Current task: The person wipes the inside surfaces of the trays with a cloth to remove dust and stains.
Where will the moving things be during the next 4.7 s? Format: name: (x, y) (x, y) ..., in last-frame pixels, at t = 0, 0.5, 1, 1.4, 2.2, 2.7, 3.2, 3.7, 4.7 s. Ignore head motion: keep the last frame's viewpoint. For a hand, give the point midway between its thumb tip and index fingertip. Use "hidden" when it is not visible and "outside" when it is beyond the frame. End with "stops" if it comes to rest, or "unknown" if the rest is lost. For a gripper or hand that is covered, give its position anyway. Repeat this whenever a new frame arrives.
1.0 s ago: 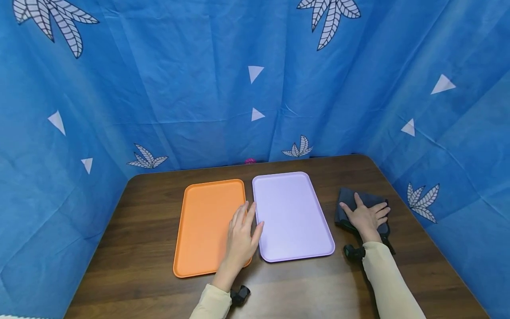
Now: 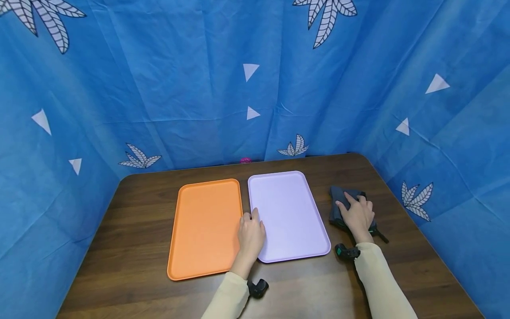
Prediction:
lavender plastic tray: (287, 214) (288, 215) (286, 217) (287, 217) (292, 205) stops
dark gray cleaning cloth: (351, 210) (347, 210) (344, 211) (344, 209) (321, 174) (313, 170) (294, 170) (273, 177) (285, 173)
left hand: (257, 217) (252, 218) (257, 218) (254, 215) (255, 208) stops
right hand: (345, 199) (343, 200) (342, 201) (344, 198) (321, 158) (313, 154) (292, 155) (267, 165) (281, 161)

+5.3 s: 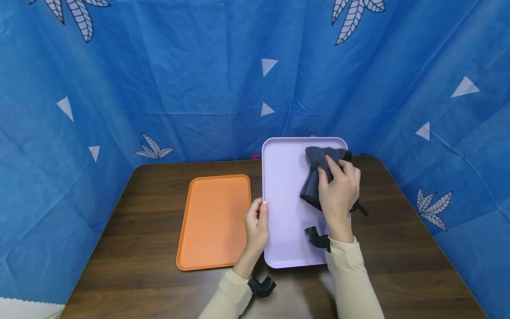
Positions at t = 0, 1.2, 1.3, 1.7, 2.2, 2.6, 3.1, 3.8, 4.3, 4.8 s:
dark gray cleaning cloth: (327, 178) (289, 190) (285, 191) (285, 190) (291, 189) (306, 188) (322, 189) (313, 191) (297, 195) (282, 200)
right hand: (326, 161) (282, 178) (277, 180) (276, 180) (283, 178) (301, 175) (321, 173) (312, 176) (292, 182) (272, 191)

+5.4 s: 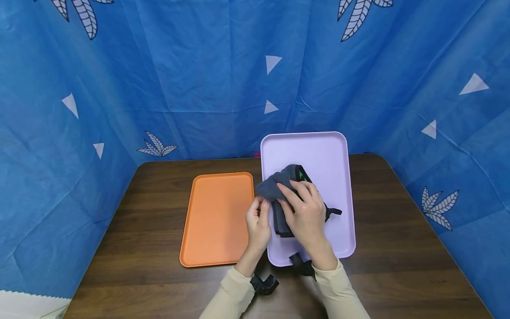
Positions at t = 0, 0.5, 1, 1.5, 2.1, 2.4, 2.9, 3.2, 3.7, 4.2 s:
dark gray cleaning cloth: (289, 199) (304, 199) (327, 198) (327, 200) (312, 203) (301, 206) (287, 209) (287, 208) (294, 207) (312, 206)
right hand: (279, 192) (296, 189) (323, 184) (325, 185) (307, 189) (293, 194) (277, 199) (276, 199) (284, 199) (306, 195)

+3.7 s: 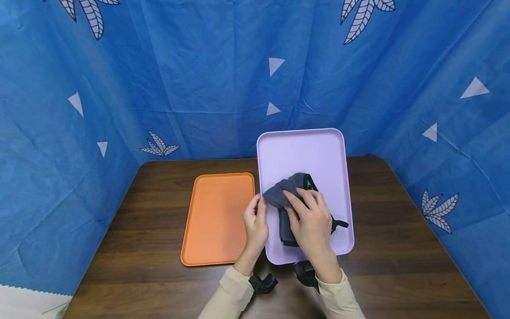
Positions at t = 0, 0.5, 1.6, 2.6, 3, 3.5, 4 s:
dark gray cleaning cloth: (296, 207) (313, 207) (318, 211) (292, 215) (292, 216) (297, 215) (311, 214)
right hand: (286, 199) (307, 196) (314, 198) (280, 208) (278, 210) (286, 209) (304, 205)

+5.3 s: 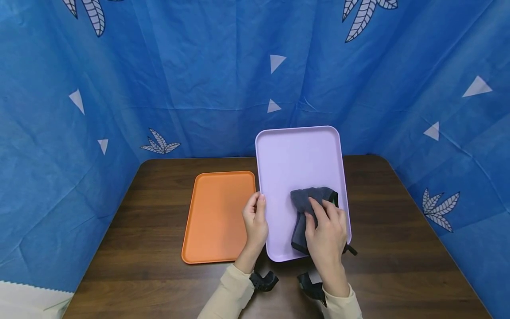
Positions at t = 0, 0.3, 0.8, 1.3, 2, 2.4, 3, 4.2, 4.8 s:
dark gray cleaning cloth: (316, 219) (308, 220) (293, 223) (293, 221) (311, 219) (329, 219) (326, 223) (296, 230) (304, 227)
right hand: (310, 207) (300, 211) (279, 220) (280, 218) (302, 213) (325, 210) (321, 213) (280, 227) (291, 223)

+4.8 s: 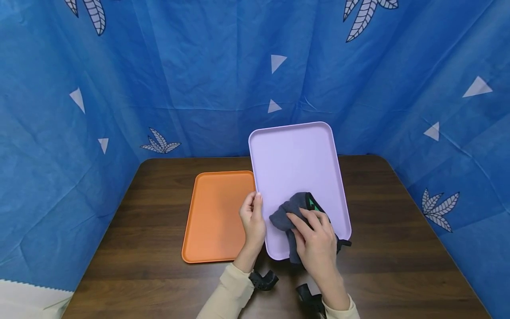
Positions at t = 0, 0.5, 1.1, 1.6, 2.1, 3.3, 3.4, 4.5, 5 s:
dark gray cleaning cloth: (304, 227) (320, 222) (327, 225) (309, 229) (295, 234) (308, 231) (312, 230) (327, 234) (312, 236)
right hand: (291, 223) (314, 215) (324, 214) (303, 221) (281, 232) (297, 228) (302, 227) (322, 223) (305, 229)

